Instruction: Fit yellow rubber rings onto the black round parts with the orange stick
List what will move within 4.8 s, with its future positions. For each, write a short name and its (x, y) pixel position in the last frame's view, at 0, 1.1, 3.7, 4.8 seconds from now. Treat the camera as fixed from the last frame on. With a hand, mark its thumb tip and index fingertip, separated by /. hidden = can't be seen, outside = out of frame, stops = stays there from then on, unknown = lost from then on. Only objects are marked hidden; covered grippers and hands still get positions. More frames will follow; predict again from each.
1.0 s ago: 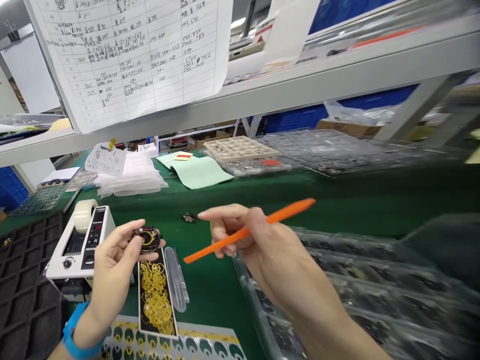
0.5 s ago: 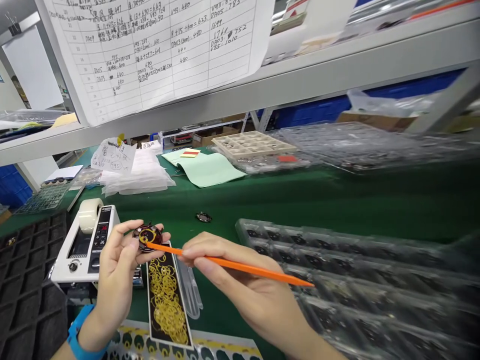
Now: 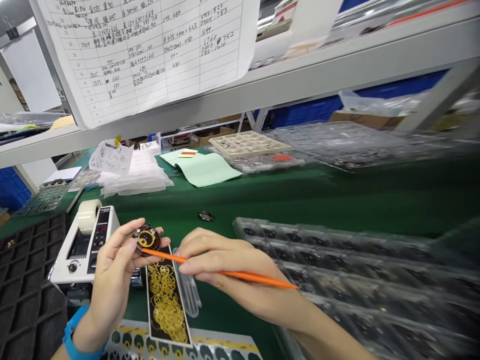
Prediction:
orange plastic stick: (219, 270) (180, 283) (204, 213) (208, 251)
black round part: (148, 239) (153, 236) (157, 234) (173, 247)
left hand: (137, 236)/(143, 222) (150, 236)/(150, 219) (161, 234)/(150, 218) (174, 259)/(177, 230)
right hand: (197, 271)/(177, 279) (169, 261)/(155, 257) (192, 211)/(196, 230) (184, 246)/(185, 255)

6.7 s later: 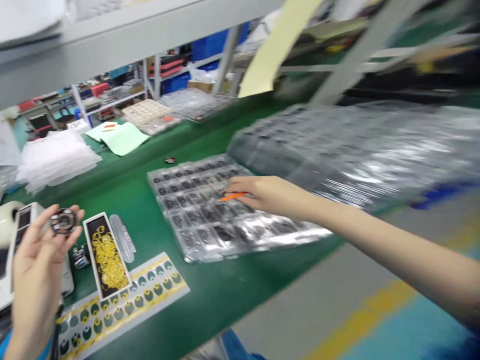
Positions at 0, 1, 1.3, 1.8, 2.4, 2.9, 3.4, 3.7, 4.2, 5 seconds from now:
orange plastic stick: (233, 197) (108, 205) (112, 227) (113, 202) (110, 205) (103, 219) (103, 217) (101, 221) (101, 218) (95, 216)
black round part: (64, 221) (70, 222) (65, 225) (77, 226) (80, 226) (78, 227) (78, 226) (78, 226) (79, 226) (74, 229)
left hand: (69, 227)/(61, 207) (81, 230)/(82, 228) (78, 237)/(83, 231) (79, 236)/(67, 206) (85, 237)/(76, 208) (83, 231)/(76, 214) (85, 231)/(76, 214) (84, 229)/(77, 216) (84, 228)/(76, 216) (75, 228)/(69, 223)
right hand: (228, 196)/(223, 204) (85, 219)/(90, 230) (83, 227)/(77, 238) (89, 214)/(89, 224) (87, 217)/(88, 228) (88, 220)/(86, 229) (89, 219)/(86, 228) (86, 218)/(85, 228) (89, 219)/(86, 228) (80, 223)/(78, 223)

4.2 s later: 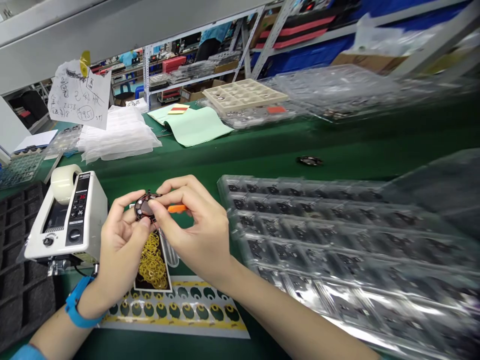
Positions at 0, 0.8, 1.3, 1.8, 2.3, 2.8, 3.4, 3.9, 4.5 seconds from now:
orange plastic stick: (177, 209) (169, 204) (171, 195) (178, 216) (187, 245) (187, 247) (196, 219) (187, 242) (190, 220)
black round part: (146, 208) (140, 209) (145, 207) (137, 220) (142, 223) (143, 223) (140, 222) (135, 222) (139, 213)
left hand: (153, 213)/(145, 196) (142, 209)/(135, 201) (145, 213)/(146, 206) (148, 218)/(132, 216) (147, 223)/(148, 206) (144, 227)/(151, 209) (147, 217)/(140, 219) (144, 222)/(144, 222) (148, 211)/(145, 222)
right hand: (158, 204)/(156, 214) (147, 205)/(146, 205) (153, 204)/(160, 212) unknown

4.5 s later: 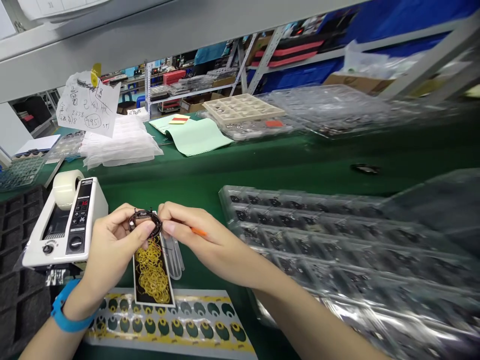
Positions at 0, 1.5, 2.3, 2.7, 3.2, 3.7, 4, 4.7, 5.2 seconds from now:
orange plastic stick: (198, 232) (290, 259) (277, 232) (210, 213) (200, 210) (198, 212) (192, 212) (206, 221) (207, 221)
black round part: (145, 222) (199, 212) (189, 212) (168, 223) (165, 230) (162, 230) (159, 230) (160, 235) (163, 236)
piece of clear tape: hidden hidden (55, 286) (112, 257) (170, 246) (167, 241) (162, 237) (167, 246) (165, 242)
left hand: (154, 220)/(151, 231) (63, 284)/(68, 290) (58, 292)/(58, 305) (93, 255)/(94, 293) (154, 236)/(155, 264) (150, 233)/(150, 260) (150, 234)/(144, 261) (149, 244)/(153, 274) (155, 248)/(157, 278)
right hand: (158, 219)/(176, 238) (206, 230)/(210, 234) (195, 224)/(202, 232) (186, 222)/(182, 230) (184, 223)/(186, 233) (181, 224)/(183, 233) (177, 227)/(178, 235) (187, 234)/(183, 242) (187, 232)/(188, 243)

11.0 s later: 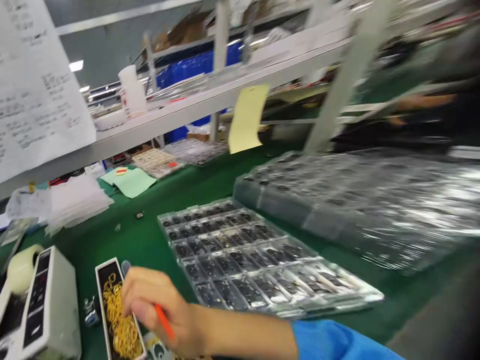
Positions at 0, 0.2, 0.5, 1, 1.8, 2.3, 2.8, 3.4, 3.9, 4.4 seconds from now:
orange plastic stick: (163, 320) (158, 253) (153, 245) (137, 268) (134, 283) (135, 280) (136, 282) (124, 308) (154, 237) (121, 287)
black round part: hidden (100, 348) (99, 272) (87, 271) (82, 273) (93, 270) (97, 271) (99, 270) (105, 281) (99, 277)
right hand: (126, 309)/(132, 329) (136, 236)/(130, 268) (145, 228)/(127, 256) (112, 269)/(111, 286) (116, 286)/(101, 304) (117, 274)/(98, 280) (117, 275)/(100, 277) (108, 289)/(99, 291) (134, 234)/(126, 245) (113, 270)/(110, 280)

